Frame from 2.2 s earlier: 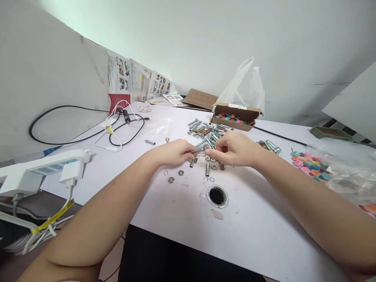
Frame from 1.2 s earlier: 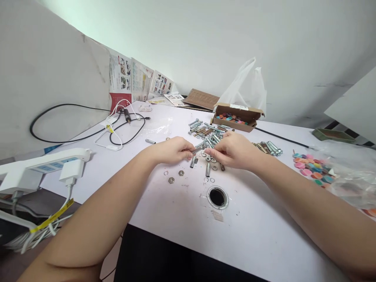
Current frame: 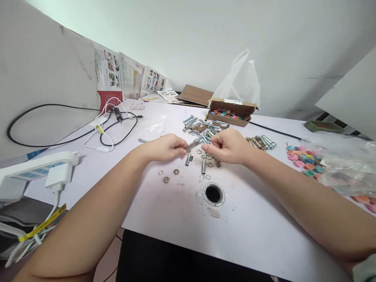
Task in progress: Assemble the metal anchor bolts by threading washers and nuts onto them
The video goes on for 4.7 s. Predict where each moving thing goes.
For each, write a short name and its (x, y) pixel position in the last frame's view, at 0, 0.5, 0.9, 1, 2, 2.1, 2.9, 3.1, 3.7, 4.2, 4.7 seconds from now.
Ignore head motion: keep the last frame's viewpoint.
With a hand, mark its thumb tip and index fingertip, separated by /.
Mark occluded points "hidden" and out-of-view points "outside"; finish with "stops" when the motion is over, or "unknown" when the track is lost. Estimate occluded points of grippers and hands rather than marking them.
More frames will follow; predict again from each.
silver threaded bolt: hidden hidden hidden hidden hidden hidden hidden (220, 149) (195, 146) (181, 149) (183, 147)
silver metal sleeve: (203, 167) (203, 167) (203, 167) (203, 167) (203, 167) (203, 167) (203, 167) (203, 167) (203, 167) (197, 160) (191, 153)
left hand: (185, 154)/(186, 158) (185, 153)/(184, 157) (184, 154)/(184, 158) (184, 154)/(184, 157) (191, 149)/(194, 147) (191, 147)/(194, 140) (184, 147)/(184, 145) (184, 146)/(184, 145) (198, 147)/(200, 150) (189, 152)/(187, 151) (187, 157)/(185, 157)
right hand: (200, 147)/(213, 150) (197, 151)/(196, 143) (199, 154)/(196, 142) (198, 155)/(204, 155) (201, 152)/(207, 157) (210, 146)/(219, 153) (221, 141)/(231, 147) (219, 151)/(230, 156) (191, 152)/(195, 159) (199, 169)/(216, 170) (192, 153)/(194, 152)

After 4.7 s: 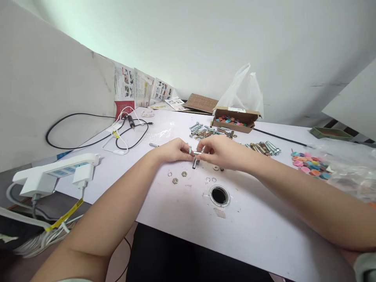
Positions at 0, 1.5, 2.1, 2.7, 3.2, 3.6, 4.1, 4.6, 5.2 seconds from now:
silver metal sleeve: (198, 156) (188, 151) (188, 154) (189, 154) (188, 151) (189, 150) hidden hidden hidden
flat silver washer: (216, 168) (216, 168) (216, 168) (216, 168) (216, 168) (215, 168) (189, 147) (188, 150) (189, 151)
left hand: (194, 160)/(192, 160) (190, 164)/(190, 159) (195, 154)/(196, 153) (195, 156)/(195, 155) (192, 159)/(192, 157) stops
right hand: (199, 156)/(200, 155) (189, 157)/(190, 157) (205, 156)/(207, 156) (209, 157)/(207, 155) (215, 165)/(215, 162) (215, 169)/(216, 168) (189, 146)/(196, 152) (199, 153)/(208, 156) (200, 154)/(204, 156)

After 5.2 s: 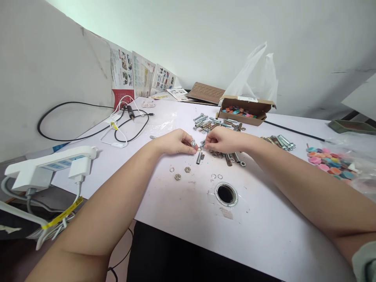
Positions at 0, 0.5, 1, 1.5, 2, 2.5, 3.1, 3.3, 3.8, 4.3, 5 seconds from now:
steel hex nut: (202, 157) (202, 157) (202, 157) (201, 150) (194, 142) (194, 140) (194, 141) (194, 140) (194, 140) (194, 142) (197, 143)
left hand: (197, 153)/(196, 151) (197, 154)/(197, 151) (197, 154)/(196, 151) (197, 154)/(196, 152) (198, 154)/(196, 152) (198, 154)/(195, 153) (198, 155)/(193, 153) (198, 154)/(188, 153) (197, 155)/(194, 153) (198, 155)/(193, 154) (198, 155)/(198, 153)
right hand: (205, 149)/(210, 150) (194, 139)/(202, 144) (202, 141)/(213, 145) (204, 154)/(206, 151) (198, 145)/(192, 143) (195, 146)/(192, 143) (195, 145)/(200, 144) (195, 149)/(199, 142) (197, 146)/(195, 144) (199, 147)/(213, 148) (204, 145)/(218, 148)

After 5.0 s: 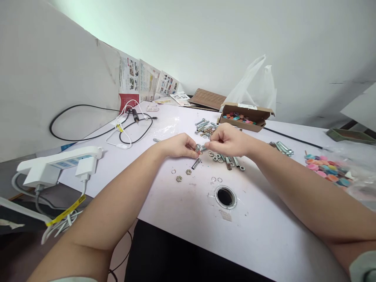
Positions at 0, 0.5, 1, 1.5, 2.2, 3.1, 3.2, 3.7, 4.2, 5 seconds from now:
silver threaded bolt: (197, 147) (195, 147) (195, 148) (197, 143) (269, 136) hidden hidden hidden hidden hidden
steel hex nut: (198, 146) (196, 146) (196, 147) (227, 141) (274, 133) hidden hidden hidden hidden hidden
left hand: (199, 158)/(199, 156) (199, 158)/(199, 156) (199, 159)/(198, 157) (201, 150)/(201, 150) (202, 145)/(201, 139) (198, 147)/(197, 142) (198, 147)/(197, 143) (196, 146)/(196, 143) (199, 147)/(199, 141) (202, 146)/(201, 148)
right hand: (205, 149)/(219, 152) (204, 153)/(216, 156) (204, 149)/(203, 148) (202, 143)/(198, 142) (273, 129)/(280, 135) (237, 151)/(240, 153) (224, 153)/(228, 153) (222, 155)/(227, 164) (226, 157)/(231, 162) (202, 150)/(203, 161)

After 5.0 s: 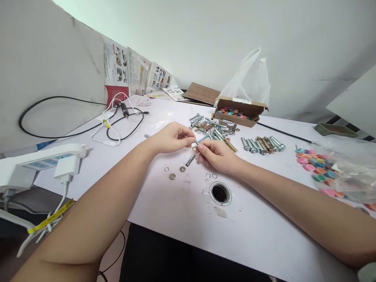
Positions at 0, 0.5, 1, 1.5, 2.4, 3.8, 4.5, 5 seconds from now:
silver metal sleeve: (190, 160) (190, 160) (190, 160) (188, 162) (183, 141) (182, 144) (183, 145) hidden
silver threaded bolt: (194, 147) (189, 134) (194, 138) (184, 141) stops
flat silver washer: hidden hidden (201, 157) hidden hidden (197, 157) (194, 155) (183, 142)
left hand: (196, 142)/(195, 145) (186, 129)/(185, 131) (195, 141)/(192, 146) (187, 151)/(186, 149) (185, 157)/(182, 153) (187, 154)/(187, 151) (186, 156)/(187, 153) (186, 157)/(186, 153)
right hand: (196, 147)/(197, 158) (195, 161)/(193, 161) (195, 137)/(195, 137) (185, 154)/(200, 161) (186, 141)/(192, 151) (202, 159)/(203, 160) (197, 156)/(201, 156) (182, 138)/(188, 147)

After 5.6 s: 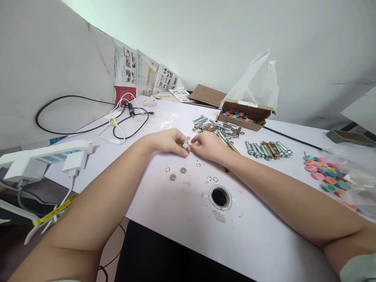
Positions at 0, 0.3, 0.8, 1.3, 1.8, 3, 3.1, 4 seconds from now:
steel hex nut: hidden hidden hidden hidden (193, 139) (186, 144) stops
right hand: (192, 146)/(193, 146) (190, 145)/(194, 147) (182, 139)/(189, 147) (194, 138)/(191, 137) (193, 137)/(194, 139) (185, 152)/(188, 141) (188, 150)/(196, 150) (189, 149)/(200, 153)

